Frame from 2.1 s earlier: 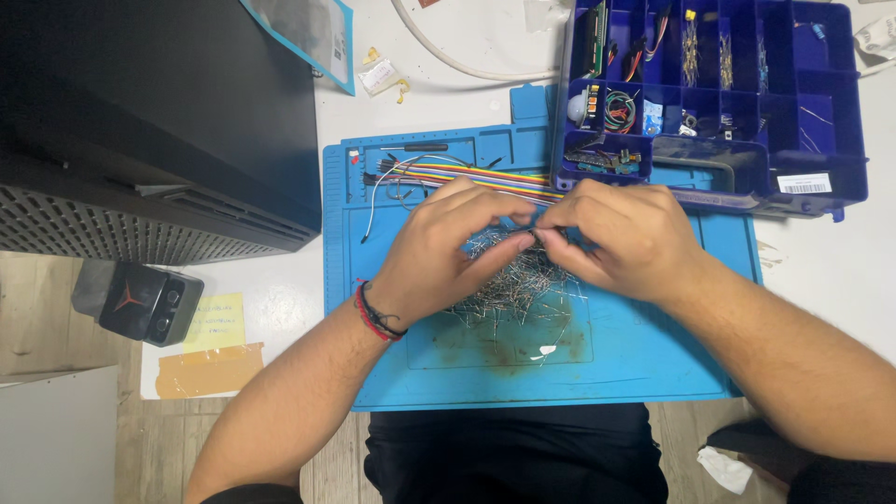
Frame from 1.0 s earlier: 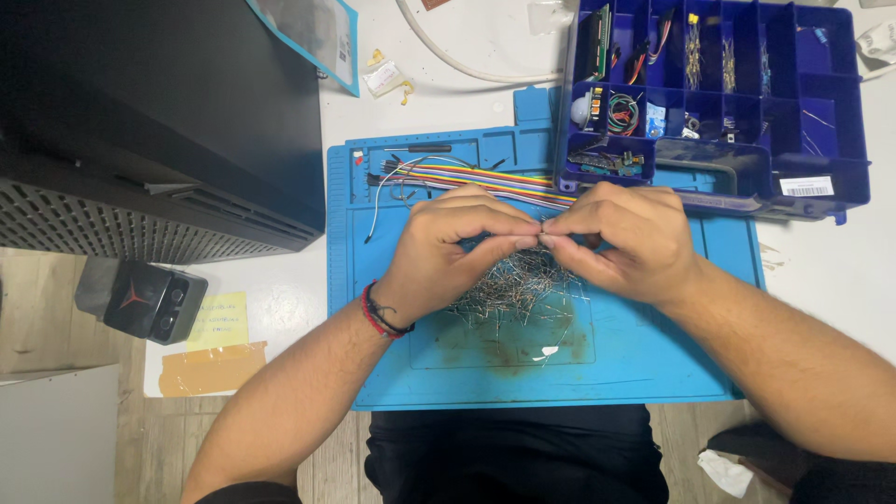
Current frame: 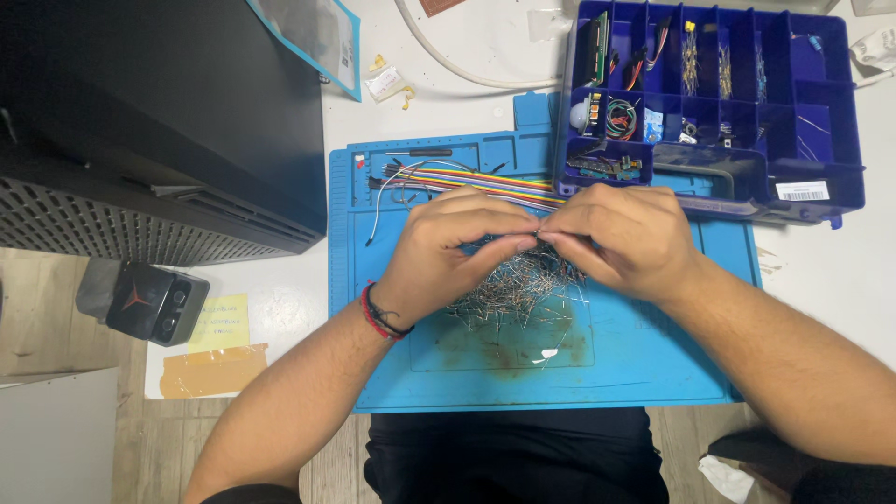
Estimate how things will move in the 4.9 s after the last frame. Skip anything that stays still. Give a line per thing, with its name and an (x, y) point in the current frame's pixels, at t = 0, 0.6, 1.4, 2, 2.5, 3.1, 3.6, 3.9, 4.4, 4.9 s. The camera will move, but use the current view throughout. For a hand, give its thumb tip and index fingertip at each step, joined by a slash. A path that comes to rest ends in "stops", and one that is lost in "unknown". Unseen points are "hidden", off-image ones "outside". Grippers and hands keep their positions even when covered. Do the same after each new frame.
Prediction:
left hand: (533, 240)/(542, 228) (528, 239)/(536, 237) (525, 234)/(531, 226) (527, 233)/(527, 225) (526, 237)/(523, 226) (515, 220)/(520, 199) (512, 226)/(519, 207) (483, 276)/(524, 248) (498, 262)/(512, 247) (494, 242)/(498, 244)
right hand: (544, 225)/(542, 229) (543, 229)/(549, 233) (545, 222)/(546, 231) (540, 236)/(544, 197) (522, 246)/(521, 189) (673, 78)/(761, 5) (740, 54)/outside (663, 129)/(722, 67) (572, 218)/(562, 197) (547, 254)/(537, 234)

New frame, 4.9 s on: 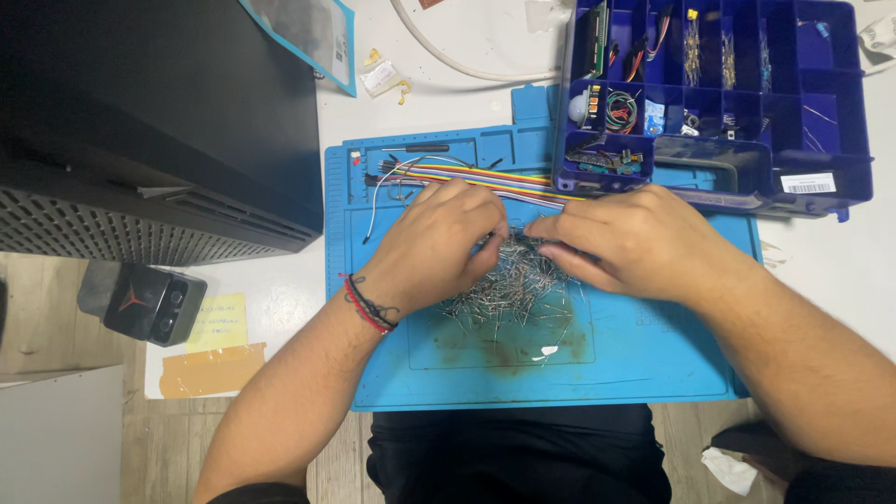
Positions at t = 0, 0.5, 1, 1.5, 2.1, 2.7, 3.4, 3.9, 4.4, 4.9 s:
small resistor with wire leads: hidden (509, 221) (522, 222) (527, 231) (536, 242) (538, 241) (538, 235) (540, 230) (650, 123) (742, 33)
left hand: (492, 239)/(496, 241) (506, 220)/(505, 224) (519, 233)/(525, 220) (527, 233)/(519, 229) (528, 241)/(522, 243) (533, 243)/(540, 238) (530, 239)/(537, 238) (527, 234)/(537, 229) (507, 213)/(505, 166) (504, 205)/(510, 185)
right hand: (545, 251)/(535, 231) (524, 254)/(528, 227) (536, 219)/(535, 220) (539, 226)/(539, 228) (540, 237)/(542, 241) (542, 236)/(546, 241) (542, 228)/(550, 230) (542, 224)/(547, 225) (586, 173)/(599, 177) (761, 50)/(771, 48)

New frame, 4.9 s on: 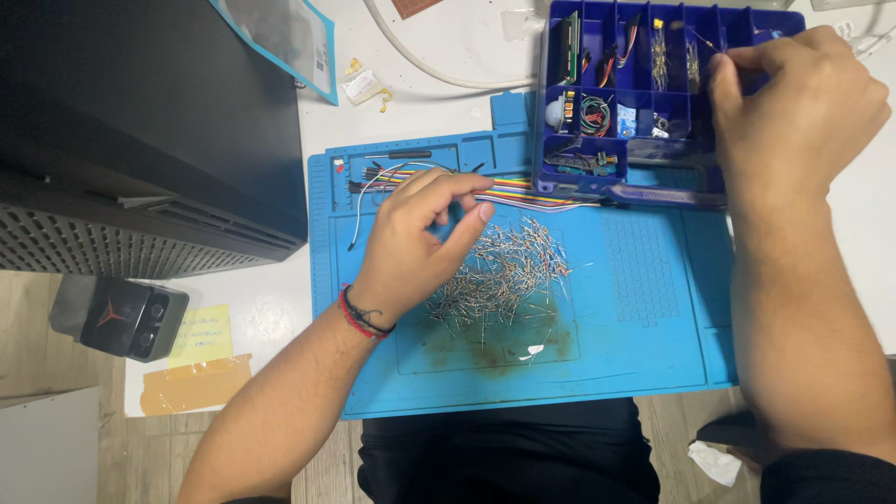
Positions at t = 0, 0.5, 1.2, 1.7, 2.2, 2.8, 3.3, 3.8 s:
left hand: (486, 208)/(491, 188) (457, 221)/(473, 216) (476, 245)/(477, 251) (504, 234)/(513, 228) stops
right hand: (723, 56)/(732, 55) (702, 57)/(726, 28) (567, 172)/(571, 164) (521, 235)/(525, 233) (520, 230)/(526, 232) (524, 223)/(520, 229) (524, 221)/(518, 229) (524, 223)/(520, 214)

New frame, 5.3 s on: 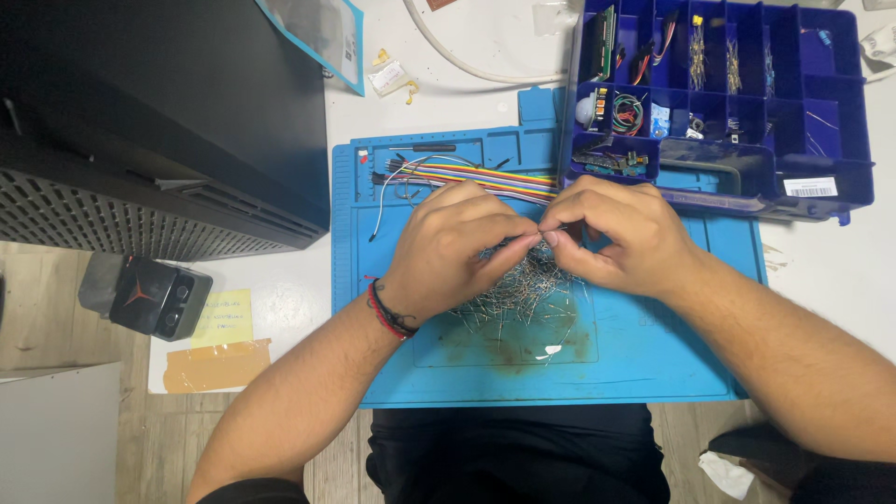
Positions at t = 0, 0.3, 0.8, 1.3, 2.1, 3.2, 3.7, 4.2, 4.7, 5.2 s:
left hand: (533, 236)/(537, 231) (530, 236)/(536, 233) (528, 234)/(535, 233) (526, 230)/(532, 227) (531, 235)/(536, 219) (491, 252)/(510, 231) (492, 258)/(511, 232) (498, 247)/(487, 250) (517, 230)/(509, 233) (527, 235)/(530, 228)
right hand: (543, 227)/(542, 233) (542, 229)/(544, 233) (540, 229)/(542, 235) (547, 221)/(541, 225) (534, 244)/(531, 187) (759, 65)/outside (594, 196)/(574, 165) (554, 237)/(537, 220) (541, 246)/(540, 219) (546, 229)/(547, 232)

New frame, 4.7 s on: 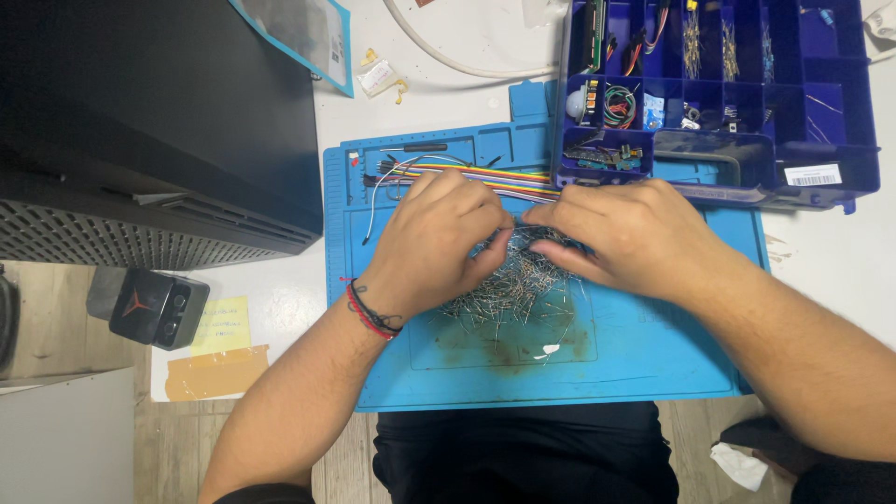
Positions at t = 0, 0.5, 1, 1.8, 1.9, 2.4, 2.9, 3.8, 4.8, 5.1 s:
small resistor with wire leads: (515, 224) (528, 230) (528, 230) (521, 214) (517, 214) (530, 223) (535, 209) (788, 26) hidden hidden
left hand: (509, 229)/(501, 232) (519, 234)/(521, 227) (519, 233)/(528, 225) (513, 220)/(521, 205) (517, 222)/(519, 204) (529, 232)/(532, 221) (513, 213)/(516, 204) (498, 192)/(497, 190) (509, 274)/(517, 258) (511, 251)/(512, 252)
right hand: (534, 245)/(532, 217) (539, 227)/(540, 230) (538, 224)/(536, 228) (539, 227)/(538, 189) (535, 237)/(535, 195) (535, 222)/(533, 218) (548, 199)/(545, 201) (794, 36)/(810, 37) (610, 148)/(618, 104) (538, 254)/(545, 209)

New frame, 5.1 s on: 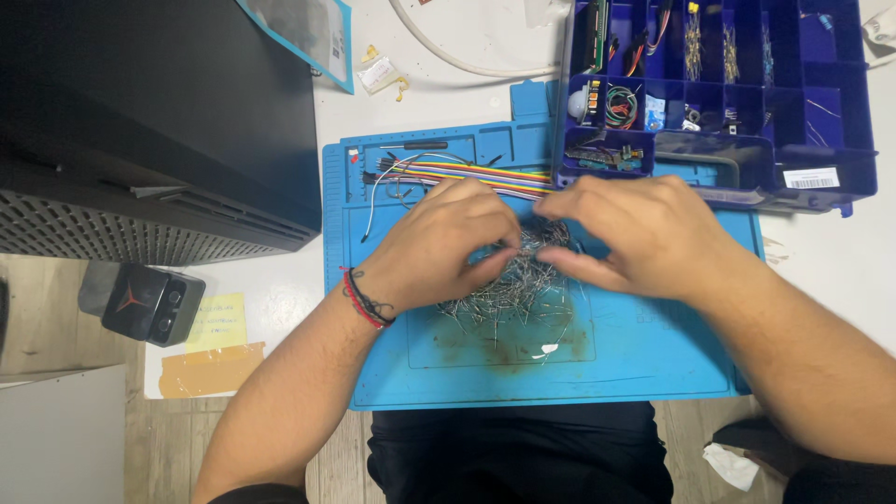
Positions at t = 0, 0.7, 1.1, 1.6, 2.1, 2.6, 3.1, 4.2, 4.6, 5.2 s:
left hand: (511, 251)/(513, 252) (511, 238)/(520, 224) (518, 231)/(520, 226) (521, 231)/(526, 228) (529, 243)/(535, 212) (520, 232)/(531, 228) (527, 236)/(535, 234) (526, 232)/(530, 229) (525, 233)/(528, 234) (520, 228)/(521, 229)
right hand: (539, 254)/(546, 209) (538, 231)/(527, 212) (532, 228)/(532, 228) (536, 224)/(535, 227) (544, 223)/(546, 228) (530, 238)/(532, 242) (535, 232)/(540, 234) (536, 227)/(535, 225) stops

